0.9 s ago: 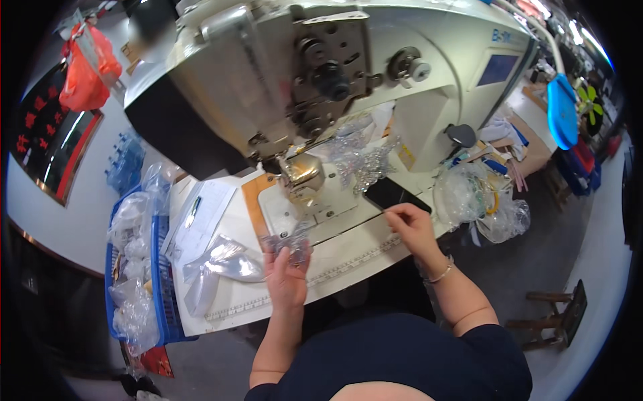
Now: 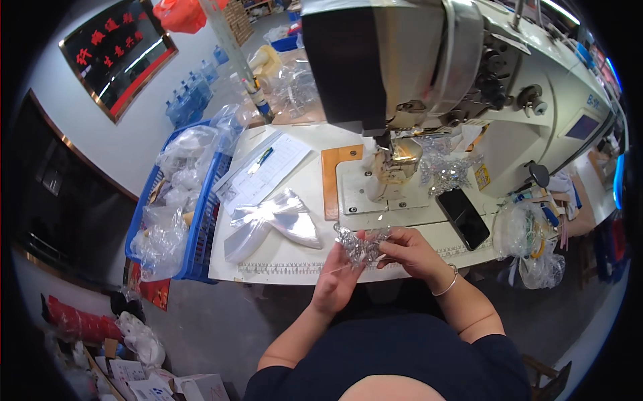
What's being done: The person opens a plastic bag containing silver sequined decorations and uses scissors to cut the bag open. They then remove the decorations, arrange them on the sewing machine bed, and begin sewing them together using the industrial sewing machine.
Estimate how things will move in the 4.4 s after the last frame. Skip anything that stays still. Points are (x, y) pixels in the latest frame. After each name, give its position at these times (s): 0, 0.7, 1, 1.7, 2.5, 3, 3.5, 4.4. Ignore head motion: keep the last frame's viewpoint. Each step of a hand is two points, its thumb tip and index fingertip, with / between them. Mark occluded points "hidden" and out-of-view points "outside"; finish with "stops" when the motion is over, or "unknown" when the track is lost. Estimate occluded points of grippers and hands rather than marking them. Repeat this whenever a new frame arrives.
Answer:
silver sequined decoration on clear plastic: (361, 247) (360, 239) (360, 234) (360, 238) (357, 238) (354, 242) (350, 241) (365, 252)
left hand: (340, 265)/(350, 233) (356, 250)/(346, 228) (355, 246)/(345, 224) (354, 249)/(346, 226) (353, 248)/(341, 231) (353, 248)/(341, 233) (344, 244)/(337, 229) (359, 249)/(356, 235)
right hand: (382, 244)/(371, 242) (380, 242)/(377, 238) (388, 233)/(419, 206) (379, 238)/(383, 236) (378, 244)/(386, 230) (372, 248)/(374, 239) (421, 225)/(440, 203) (391, 259)/(377, 250)

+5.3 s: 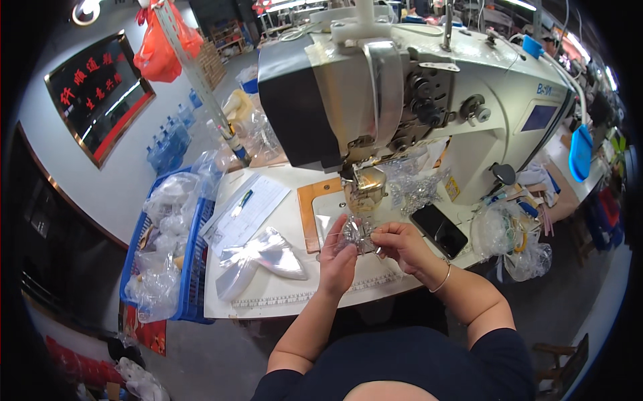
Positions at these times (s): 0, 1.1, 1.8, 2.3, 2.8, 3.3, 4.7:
silver sequined decoration on clear plastic: (357, 234) (353, 185) (350, 188) (354, 192) (352, 251) (321, 258) (325, 260)
left hand: (353, 244)/(343, 215) (348, 185)/(340, 175) (344, 184)/(335, 173) (341, 193)/(333, 179) (334, 259)/(337, 239) (323, 259)/(315, 243) (323, 262)/(315, 247)
right hand: (375, 235)/(374, 236) (369, 177)/(370, 179) (371, 179)/(373, 180) (370, 187)/(371, 190) (369, 260)/(370, 257) (447, 231)/(448, 228) (439, 246)/(441, 236)

